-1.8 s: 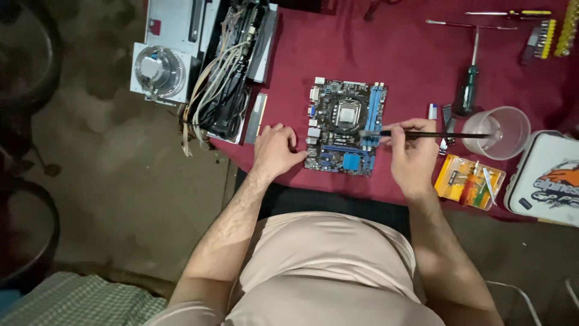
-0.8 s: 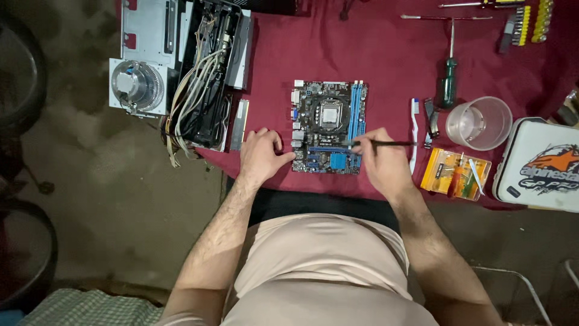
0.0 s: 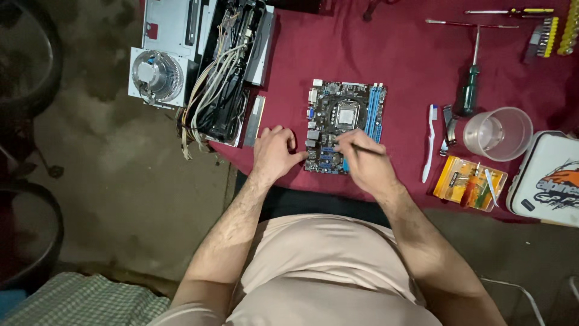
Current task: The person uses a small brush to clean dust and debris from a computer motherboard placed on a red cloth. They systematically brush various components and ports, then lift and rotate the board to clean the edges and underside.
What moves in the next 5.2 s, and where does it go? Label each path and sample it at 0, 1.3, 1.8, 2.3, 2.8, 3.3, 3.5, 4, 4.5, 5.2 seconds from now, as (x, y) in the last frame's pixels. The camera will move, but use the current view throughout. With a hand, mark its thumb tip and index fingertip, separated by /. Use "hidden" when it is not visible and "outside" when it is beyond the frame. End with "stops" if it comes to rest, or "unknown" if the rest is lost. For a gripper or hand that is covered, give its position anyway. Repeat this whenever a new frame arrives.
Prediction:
black and blue motherboard: (345, 127) (345, 127) (345, 127) (345, 127) (345, 127) (343, 128) (344, 128) (348, 140) (354, 144) (361, 142)
thin black-handled brush: (358, 149) (349, 145) (359, 140) (340, 146) (342, 145) (408, 111) (408, 108) (410, 98) (368, 91) (361, 148)
left hand: (305, 156)/(291, 149) (306, 156)/(291, 149) (304, 156)/(291, 150) (305, 157)/(290, 150) (305, 156)/(291, 150) (317, 143)/(300, 124) (314, 137)/(298, 119) (326, 169)/(317, 149) (336, 181)/(337, 183) (311, 171)/(310, 159)
right hand: (344, 141)/(342, 145) (333, 147)/(331, 151) (339, 138)/(334, 142) (319, 141)/(316, 146) (325, 140)/(321, 144) (378, 130)/(393, 136) (371, 136)/(393, 133) (380, 131)/(400, 125) (365, 117)/(373, 111) (339, 145)/(339, 151)

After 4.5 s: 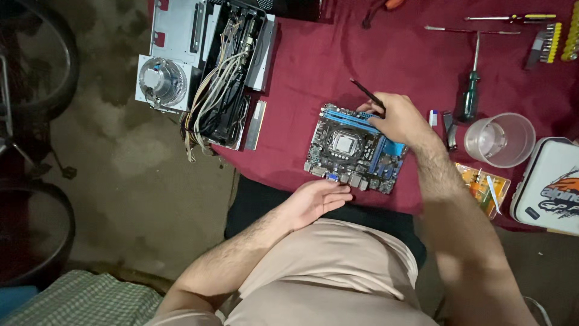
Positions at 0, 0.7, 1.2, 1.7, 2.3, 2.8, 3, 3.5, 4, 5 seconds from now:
thin black-handled brush: (370, 96) (363, 152) (350, 159) (353, 153) (356, 163) (359, 167) (362, 173) (363, 186) (362, 178) (342, 194)
left hand: (338, 185)/(339, 187) (314, 174)/(313, 162) (313, 174)/(312, 162) (313, 174)/(313, 162) (314, 174)/(312, 163) (315, 177)/(314, 164) (315, 177)/(315, 164) (316, 176)/(315, 165) (313, 177)/(308, 170) (310, 173)/(307, 173)
right hand: (367, 122)/(376, 115) (340, 149)/(340, 155) (331, 151)/(331, 154) (336, 150)/(336, 150) (335, 157)/(338, 157) (340, 164)/(343, 164) (340, 166)/(343, 165) (341, 179)/(347, 179) (340, 173)/(345, 172) (323, 189)/(320, 187)

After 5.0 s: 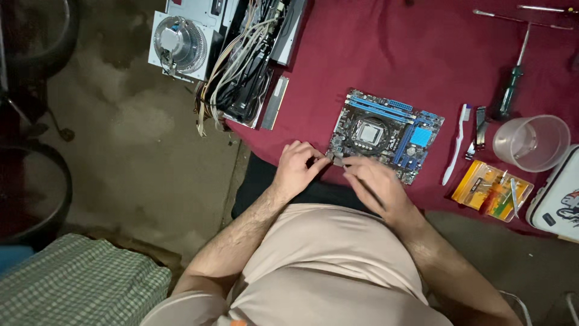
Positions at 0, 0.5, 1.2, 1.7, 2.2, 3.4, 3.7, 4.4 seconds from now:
thin black-handled brush: (363, 185) (375, 192) (364, 172) (362, 164) (401, 178) (399, 186) (399, 185) (403, 183)
right hand: (343, 178)/(340, 175) (351, 176)/(348, 178) (343, 158)/(341, 160) (345, 152)/(341, 157) (379, 164)/(374, 168) (380, 170)/(375, 174) (385, 173)/(373, 180) (387, 166)/(377, 171)

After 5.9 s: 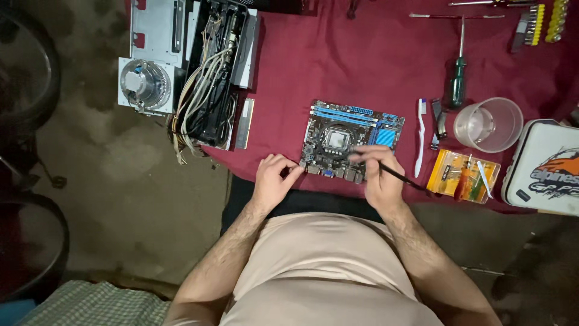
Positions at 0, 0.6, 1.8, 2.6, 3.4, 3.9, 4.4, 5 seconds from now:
thin black-handled brush: (389, 170) (359, 153) (368, 155) (404, 168) (398, 165) (375, 144) (369, 149) (367, 155)
right hand: (370, 160)/(360, 161) (347, 142)/(339, 148) (347, 141)/(339, 150) (382, 156)/(372, 163) (376, 152)/(367, 160) (357, 137)/(360, 145) (349, 146)/(351, 152) (350, 150)/(344, 157)

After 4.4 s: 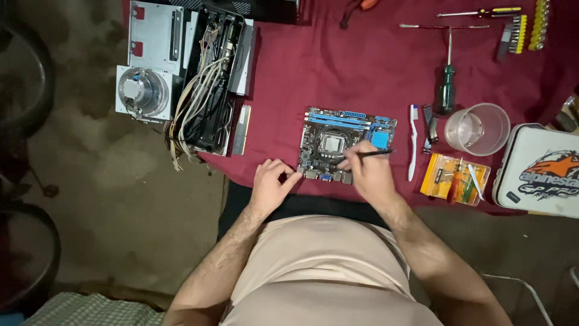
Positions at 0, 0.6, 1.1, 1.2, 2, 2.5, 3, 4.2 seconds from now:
thin black-handled brush: (364, 155) (361, 160) (387, 171) (372, 161) (370, 142) (361, 142) (381, 142) (361, 142)
right hand: (344, 152)/(346, 158) (345, 156)/(339, 163) (368, 163)/(362, 168) (351, 154)/(352, 158) (356, 142)/(353, 146) (341, 144)/(337, 150) (359, 139)/(351, 144) (342, 141)/(339, 145)

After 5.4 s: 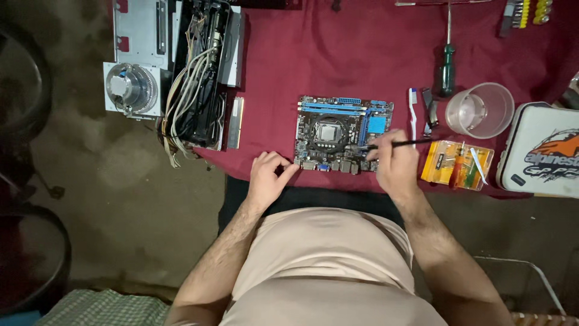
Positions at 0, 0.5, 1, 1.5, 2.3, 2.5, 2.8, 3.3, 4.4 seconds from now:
thin black-handled brush: (398, 144) (376, 154) (365, 159) (332, 188) (352, 171) (359, 166) (360, 162) (364, 170) (379, 182)
left hand: (297, 164)/(289, 170) (296, 165)/(289, 170) (297, 165)/(289, 170) (297, 165)/(290, 170) (297, 165)/(288, 170) (297, 164)/(289, 169) (298, 165)/(289, 170) (297, 165)/(290, 170) (297, 165)/(294, 153)
right hand: (386, 137)/(378, 144) (355, 152)/(351, 155) (344, 158)/(338, 163) (319, 180)/(322, 179) (330, 162)/(333, 164) (334, 159)/(335, 164) (334, 161)/(336, 163) (341, 162)/(341, 170) (356, 177)/(358, 186)

